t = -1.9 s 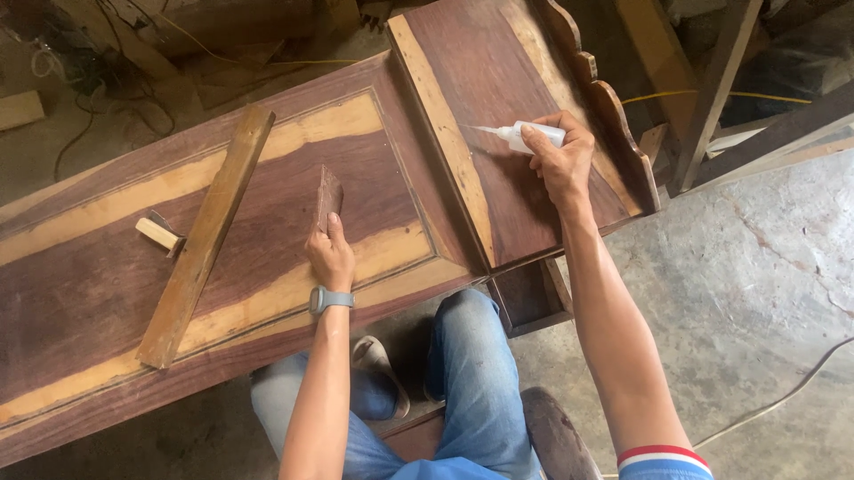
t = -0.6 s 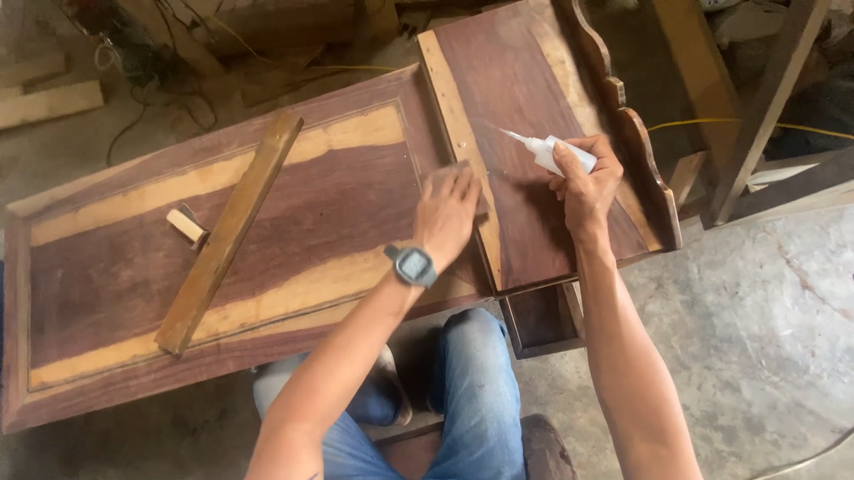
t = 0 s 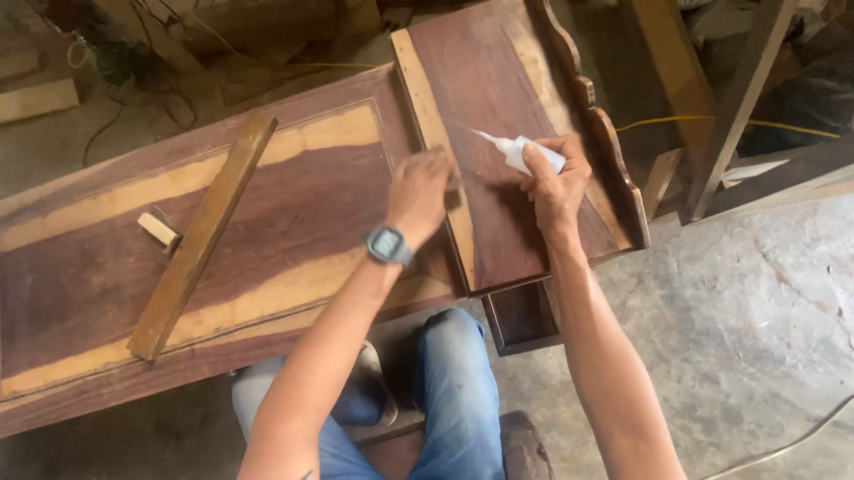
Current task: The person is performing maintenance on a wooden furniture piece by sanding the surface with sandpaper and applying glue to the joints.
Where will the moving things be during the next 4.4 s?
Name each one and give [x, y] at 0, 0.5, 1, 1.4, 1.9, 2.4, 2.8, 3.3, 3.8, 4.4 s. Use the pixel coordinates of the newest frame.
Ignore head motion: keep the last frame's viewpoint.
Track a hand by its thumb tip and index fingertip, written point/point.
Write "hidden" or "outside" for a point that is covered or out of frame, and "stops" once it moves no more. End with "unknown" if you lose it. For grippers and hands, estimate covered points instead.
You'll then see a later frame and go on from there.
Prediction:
reddish-brown sandpaper piece: [430, 175] [423, 141] [427, 172] [420, 164] [420, 140] [420, 140] [420, 133] [421, 143] [424, 165] [407, 196]
left hand: [437, 185]/[452, 162] [433, 167]/[444, 135] [434, 189]/[445, 166] [420, 184]/[438, 145] [427, 164]/[444, 132] [420, 157]/[443, 131] [420, 160]/[445, 134] [419, 165]/[440, 134] [419, 175]/[442, 150] [402, 219]/[434, 187]

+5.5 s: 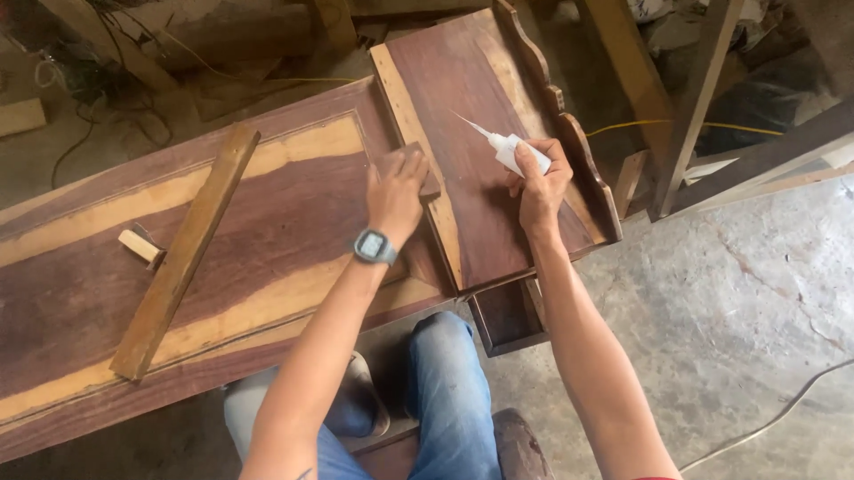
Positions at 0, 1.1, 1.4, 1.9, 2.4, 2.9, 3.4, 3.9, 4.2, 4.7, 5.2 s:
white glue bottle with thin nozzle: [519, 155] [523, 152] [522, 158] [523, 154] [521, 157] [511, 183] [512, 178] [518, 179] [545, 174] [548, 189] [537, 192]
reddish-brown sandpaper piece: [408, 173] [403, 147] [400, 147] [407, 150] [413, 176] [416, 172] [413, 166] [416, 189] [346, 218] stops
left hand: [408, 182]/[424, 155] [403, 160]/[419, 136] [409, 156]/[419, 138] [411, 159]/[425, 136] [417, 182]/[431, 155] [418, 185]/[432, 159] [413, 168]/[428, 147] [412, 206]/[429, 183] [347, 242]/[355, 199] stops
right hand: [520, 145]/[521, 147] [524, 146]/[524, 147] [522, 146]/[523, 147] [524, 144]/[525, 146] [524, 146]/[525, 147] [510, 178]/[515, 172] [510, 175]/[513, 169] [518, 174]/[520, 168] [547, 165]/[548, 162] [549, 178]/[549, 178] [530, 184]/[533, 183]

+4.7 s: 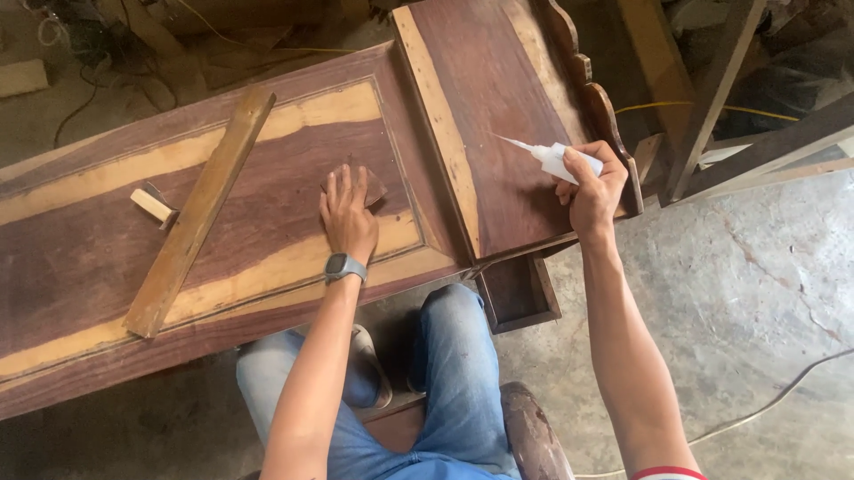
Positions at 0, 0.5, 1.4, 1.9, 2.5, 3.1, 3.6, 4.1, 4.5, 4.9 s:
white glue bottle with thin nozzle: [567, 163] [556, 165] [550, 166] [549, 165] [560, 157] [560, 159] [564, 155] stops
reddish-brown sandpaper piece: [358, 191] [359, 190] [359, 191] [358, 190] [450, 200] [437, 157] [440, 162] [440, 179] [439, 176] [435, 171]
left hand: [359, 212]/[363, 169] [361, 210]/[364, 169] [361, 209]/[365, 170] [360, 210]/[364, 170] [441, 217]/[473, 189] [449, 180]/[457, 152] [452, 175]/[458, 158] [449, 185]/[458, 163] [450, 181]/[457, 161] [447, 177]/[456, 154]
right hand: [569, 151]/[569, 151] [550, 156]/[552, 157] [542, 157]/[546, 159] [542, 156]/[545, 159] [561, 145]/[558, 148] [559, 147]/[557, 149] [564, 147]/[562, 149] [569, 141]/[566, 144] stops

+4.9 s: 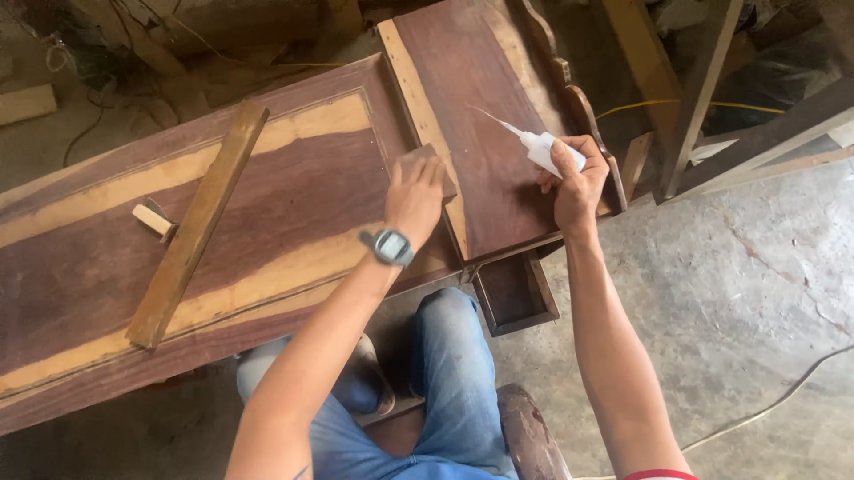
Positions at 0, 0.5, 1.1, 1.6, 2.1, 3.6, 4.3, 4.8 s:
white glue bottle with thin nozzle: [552, 153] [557, 152] [554, 152] [554, 153] [548, 157] [534, 166] stops
reddish-brown sandpaper piece: [424, 176] [428, 153] [428, 177] [427, 171] [391, 205] [280, 229] stops
left hand: [437, 182]/[445, 159] [445, 170]/[447, 149] [451, 185]/[448, 162] [448, 179]/[447, 159] [398, 222]/[415, 200] [293, 252]/[289, 218] stops
right hand: [557, 142]/[553, 144] [557, 141]/[556, 142] [558, 141]/[556, 142] [557, 140]/[556, 142] [553, 143]/[552, 146] [527, 154]/[530, 156] stops

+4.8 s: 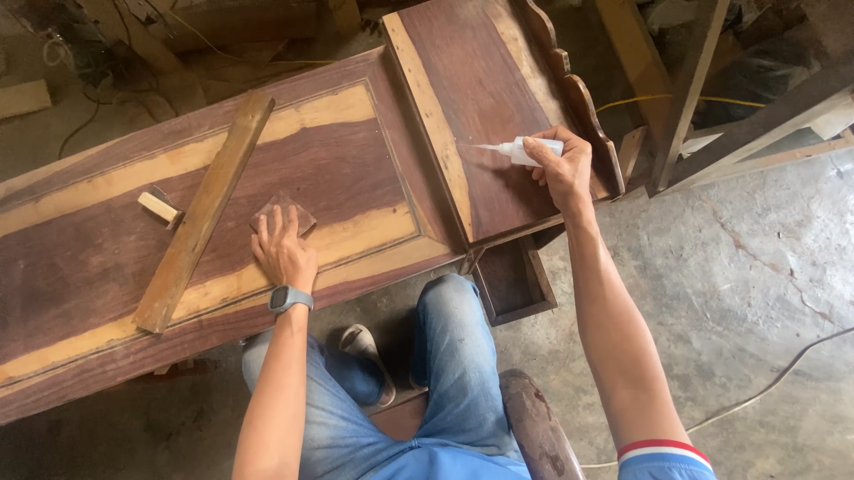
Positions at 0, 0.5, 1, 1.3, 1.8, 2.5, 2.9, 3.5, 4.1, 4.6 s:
white glue bottle with thin nozzle: [532, 151] [530, 150] [540, 144] [542, 143] [549, 142] [552, 139] [555, 138] [556, 134] stops
reddish-brown sandpaper piece: [283, 220] [306, 217] [439, 183] [430, 151] [427, 155] [428, 162] [426, 164] [425, 137] [422, 163] [421, 142]
left hand: [295, 242]/[292, 209] [313, 239]/[309, 198] [447, 198]/[467, 170] [454, 177]/[450, 152] [442, 169]/[452, 146] [443, 174]/[449, 148] [448, 176]/[448, 151] [448, 159]/[447, 135] [446, 179]/[448, 153] [442, 167]/[444, 143]
right hand: [524, 141]/[527, 143] [523, 140]/[526, 142] [536, 133]/[537, 136] [538, 134]/[539, 137] [545, 130]/[543, 133] [554, 127]/[551, 129] stops

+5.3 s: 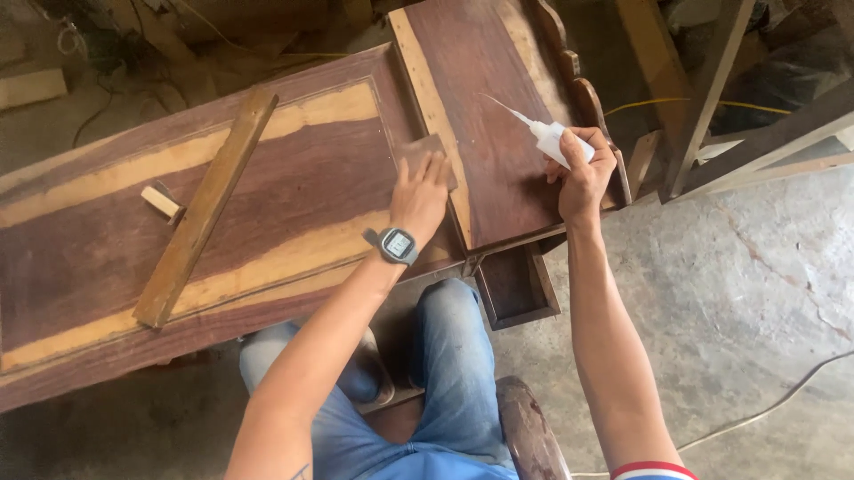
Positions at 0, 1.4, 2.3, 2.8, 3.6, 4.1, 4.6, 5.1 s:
white glue bottle with thin nozzle: [562, 144] [543, 174] [534, 171] [533, 172] [542, 162] [538, 129] [541, 133] [525, 74]
reddish-brown sandpaper piece: [426, 165] [263, 226] [263, 229] [262, 228] [257, 223] [279, 289] [202, 282] [292, 231]
left hand: [445, 184]/[449, 157] [278, 253]/[280, 218] [274, 252]/[277, 222] [273, 255]/[277, 222] [268, 245]/[267, 218] [255, 305]/[270, 316] [172, 299]/[194, 315] [269, 241]/[278, 254]
right hand: [565, 132]/[563, 134] [539, 164]/[542, 164] [528, 161]/[533, 162] [527, 159]/[532, 160] [537, 155]/[541, 153] [526, 130]/[548, 116] [533, 137]/[550, 122] [533, 57]/[530, 51]

